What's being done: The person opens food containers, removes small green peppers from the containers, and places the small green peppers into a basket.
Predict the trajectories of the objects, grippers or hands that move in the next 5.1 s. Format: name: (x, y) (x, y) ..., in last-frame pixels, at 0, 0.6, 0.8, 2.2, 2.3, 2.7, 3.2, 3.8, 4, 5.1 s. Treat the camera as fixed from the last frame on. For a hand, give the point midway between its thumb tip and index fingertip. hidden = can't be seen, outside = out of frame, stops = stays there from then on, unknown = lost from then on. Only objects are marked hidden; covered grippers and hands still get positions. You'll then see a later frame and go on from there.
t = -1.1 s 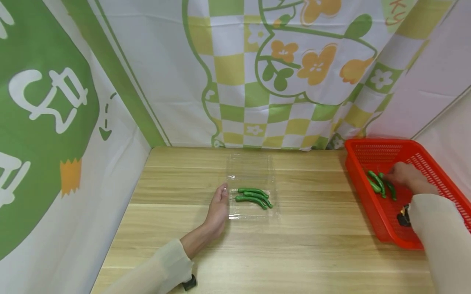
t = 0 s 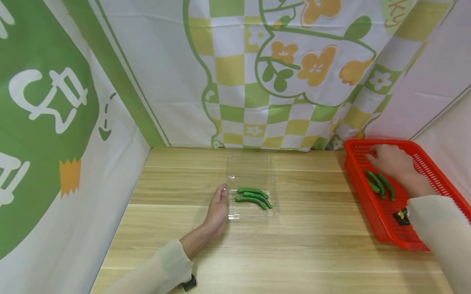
right hand: (361, 157) (320, 153) (308, 156) (251, 188) (250, 190) (246, 196) (244, 199) (243, 200) (243, 202) (239, 197)

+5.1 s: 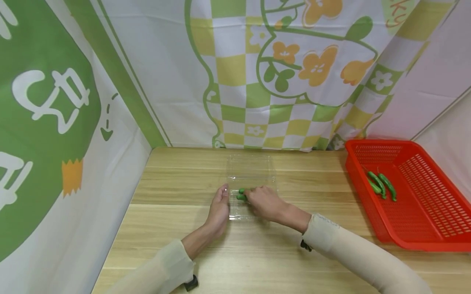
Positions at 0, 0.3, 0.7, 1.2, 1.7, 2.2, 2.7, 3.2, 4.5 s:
small green pepper: (245, 198) (245, 194) (245, 190) (248, 186) (255, 180) (266, 175) (285, 165) (316, 149) (382, 137)
right hand: (241, 197) (241, 196) (242, 191) (244, 188) (250, 183) (260, 178) (279, 169) (307, 151) (372, 142)

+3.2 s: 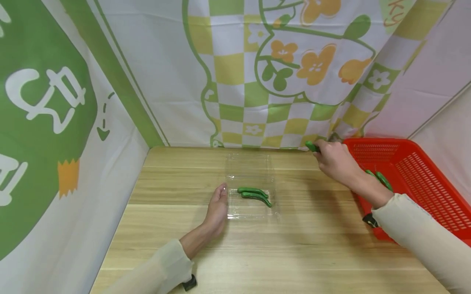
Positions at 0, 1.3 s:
small green pepper: (314, 148) (379, 135)
right hand: (306, 150) (369, 140)

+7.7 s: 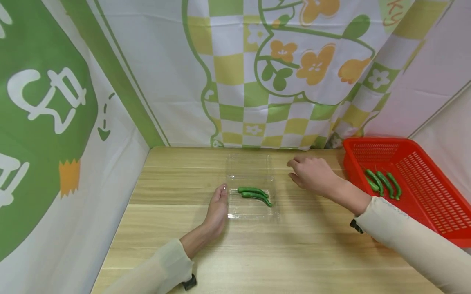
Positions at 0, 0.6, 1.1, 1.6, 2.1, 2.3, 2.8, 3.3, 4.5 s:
small green pepper: (258, 196) (258, 196) (258, 196) (258, 196) (248, 197) (248, 197) (246, 200) (246, 196) (251, 185)
right hand: (283, 169) (264, 182) (253, 189) (248, 194) (245, 196) (245, 197) (241, 197) (243, 195) (249, 187)

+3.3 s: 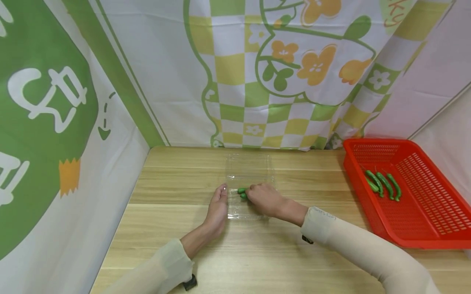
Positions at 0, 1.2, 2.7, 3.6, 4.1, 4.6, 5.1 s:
small green pepper: (247, 196) (252, 185) (282, 169) (311, 158) (330, 152) (349, 150) (365, 151)
right hand: (243, 195) (249, 188) (277, 173) (305, 162) (323, 158) (342, 157) (359, 158)

